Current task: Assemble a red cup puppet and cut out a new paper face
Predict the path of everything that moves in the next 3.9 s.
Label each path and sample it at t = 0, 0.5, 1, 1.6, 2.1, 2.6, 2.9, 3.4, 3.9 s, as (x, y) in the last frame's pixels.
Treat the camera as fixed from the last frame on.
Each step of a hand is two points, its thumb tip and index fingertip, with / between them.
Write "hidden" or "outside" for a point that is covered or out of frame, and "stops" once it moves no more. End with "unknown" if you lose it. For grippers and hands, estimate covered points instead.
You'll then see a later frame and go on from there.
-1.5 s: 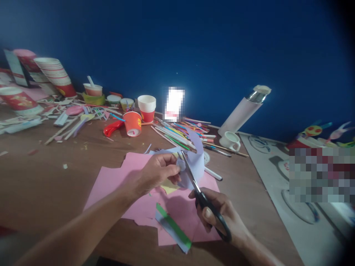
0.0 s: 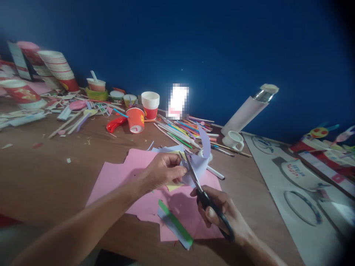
lavender paper sheet: (201, 161) (201, 161) (202, 161) (203, 160) (203, 161) (205, 160) (205, 160) (206, 160) (209, 159)

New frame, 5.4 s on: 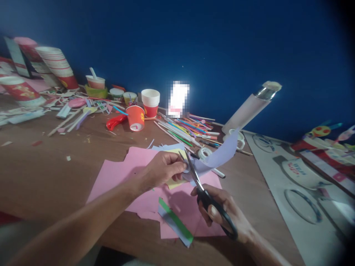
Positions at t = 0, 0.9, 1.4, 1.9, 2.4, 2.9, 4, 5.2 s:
lavender paper sheet: (216, 158) (218, 159) (218, 164) (218, 165) (226, 176) (229, 172) (191, 190) (191, 190)
small lavender paper cutout: hidden hidden hidden hidden hidden (186, 157) (173, 150) (183, 162)
left hand: (186, 166)/(184, 175) (185, 165)/(184, 173) (191, 166)/(185, 173) (188, 166)/(185, 172) (186, 165)/(183, 172) (188, 160)/(185, 169) (177, 153)/(171, 161) (185, 163)/(180, 169)
right hand: (207, 209)/(193, 197) (205, 208)/(193, 199) (207, 203)/(194, 194) (205, 209)/(194, 196) (200, 210)/(192, 193) (208, 210)/(193, 195) (210, 210)/(200, 212) (207, 214)/(195, 207)

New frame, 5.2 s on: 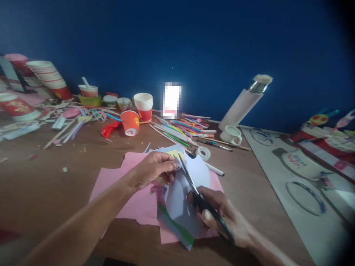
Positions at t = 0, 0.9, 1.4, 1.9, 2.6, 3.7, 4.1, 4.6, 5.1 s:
right hand: (202, 217)/(192, 210) (203, 217)/(192, 207) (203, 214)/(192, 207) (203, 214)/(193, 207) (201, 212)/(192, 207) (202, 212)/(193, 205) (200, 216)/(193, 208) (199, 214)/(191, 204) (202, 210)/(192, 201)

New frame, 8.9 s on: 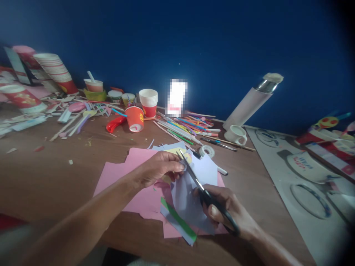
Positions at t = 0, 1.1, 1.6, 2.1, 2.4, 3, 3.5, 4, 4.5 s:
left hand: (185, 169)/(183, 172) (183, 168)/(182, 171) (184, 163)/(183, 167) (184, 163)/(183, 167) (185, 164)/(182, 169) stops
right hand: (208, 208)/(195, 200) (204, 210)/(195, 201) (203, 208)/(195, 199) (204, 210)/(195, 200) (204, 209)/(199, 205) (202, 204)/(197, 199) (203, 206)/(197, 199) (206, 205)/(194, 198) (209, 205)/(194, 197)

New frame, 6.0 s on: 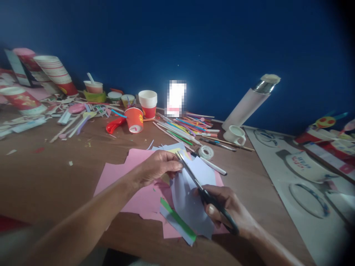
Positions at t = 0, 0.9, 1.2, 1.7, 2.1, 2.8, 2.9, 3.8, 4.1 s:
black-handled scissors: (202, 191) (203, 189) (203, 190) (202, 191) (202, 191) (203, 192) (203, 192) (205, 183) (205, 181)
small lavender paper cutout: (181, 165) (182, 161) (181, 162) (182, 163) (181, 163) (180, 164) (180, 163) (182, 162) (181, 156)
left hand: (183, 166)/(182, 171) (183, 162)/(180, 166) (182, 162)/(180, 166) (183, 165)/(179, 169) (182, 165)/(180, 169) (181, 166)/(180, 168) (181, 166)/(180, 168) (184, 161)/(182, 168) (181, 155)/(184, 160)
right hand: (205, 209)/(195, 201) (203, 208)/(195, 200) (206, 209)/(196, 201) (204, 210)/(198, 204) (205, 209)/(195, 203) (204, 209)/(194, 202) (204, 209)/(193, 201) (201, 196)/(195, 190) (201, 196)/(197, 188)

